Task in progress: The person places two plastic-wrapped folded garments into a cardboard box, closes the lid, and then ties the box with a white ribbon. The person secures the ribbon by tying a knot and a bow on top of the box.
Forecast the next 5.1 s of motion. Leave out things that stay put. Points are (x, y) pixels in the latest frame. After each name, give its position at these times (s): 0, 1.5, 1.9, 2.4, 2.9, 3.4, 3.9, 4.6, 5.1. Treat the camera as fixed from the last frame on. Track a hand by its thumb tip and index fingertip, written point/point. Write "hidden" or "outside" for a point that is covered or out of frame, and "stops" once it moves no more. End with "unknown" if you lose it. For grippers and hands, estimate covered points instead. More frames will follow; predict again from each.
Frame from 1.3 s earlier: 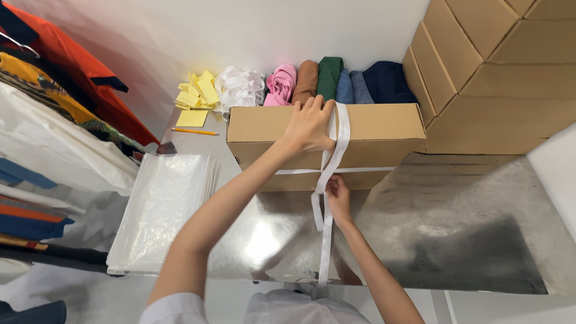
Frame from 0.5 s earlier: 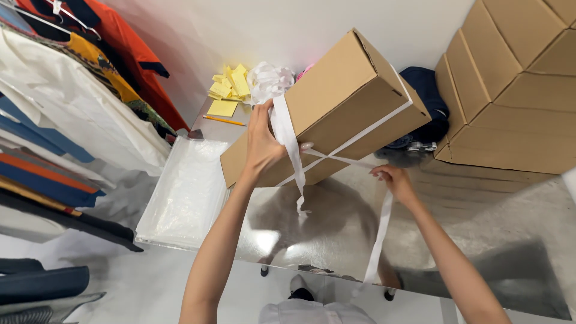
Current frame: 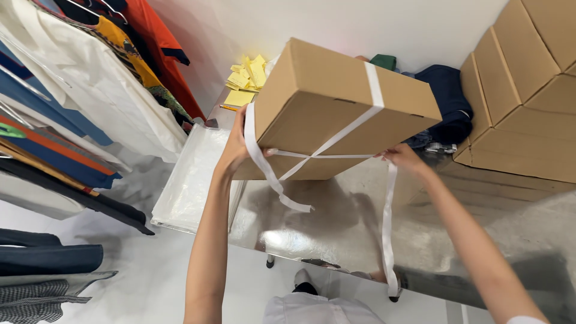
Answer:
brown cardboard box: (333, 112) (351, 192) (350, 192) (348, 189) (351, 192) stops
white ribbon: (311, 157) (356, 181) (357, 175) (360, 188) (359, 186) (361, 192) stops
left hand: (273, 155)/(254, 103) (325, 220)/(352, 189) (328, 232)/(353, 219) (328, 229)/(344, 231) (346, 234)/(348, 221) (343, 216)/(350, 196) (355, 197)/(358, 194) (376, 132)/(377, 136) (353, 160)/(349, 154)
right hand: (379, 153)/(374, 152) (377, 141)/(377, 144) (366, 139)/(365, 141) (361, 167)/(363, 169) (358, 188)/(360, 190) (360, 195)/(358, 194) (364, 193)/(361, 192) (362, 198)/(361, 197) (360, 200)/(360, 199)

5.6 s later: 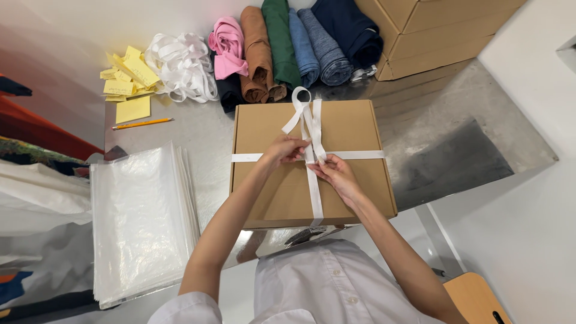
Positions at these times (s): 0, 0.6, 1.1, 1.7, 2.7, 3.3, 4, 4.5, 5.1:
left hand: (309, 143)/(307, 147) (317, 136)/(316, 142) (316, 141)/(312, 142) (312, 142)/(306, 143) (311, 139)/(306, 141) (317, 130)/(309, 135) (311, 134)/(309, 138) (314, 136)/(310, 140) (305, 141)/(303, 148)
right hand: (319, 160)/(316, 159) (318, 166)/(316, 167) (281, 213)/(279, 213) (318, 160)/(312, 153) (304, 166)/(290, 151) (306, 156)/(294, 157) (352, 144)/(350, 145) (390, 137)/(393, 134) (326, 148)/(330, 151)

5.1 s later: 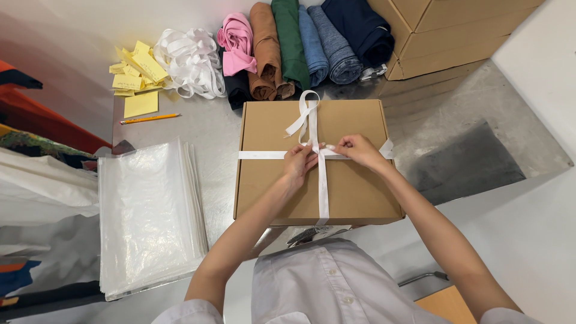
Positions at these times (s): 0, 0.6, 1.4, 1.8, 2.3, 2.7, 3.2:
left hand: (312, 142)/(311, 149) (300, 151)/(298, 157) (300, 154)/(299, 154) (299, 151)/(296, 152) (299, 156)/(297, 157) (298, 159)/(296, 159) (292, 151)/(289, 151)
right hand: (333, 150)/(337, 153) (334, 153)/(339, 153) (336, 152)/(340, 157) (332, 156)/(321, 160) (334, 153)/(319, 153) (332, 156)/(318, 155) (330, 155)/(319, 158)

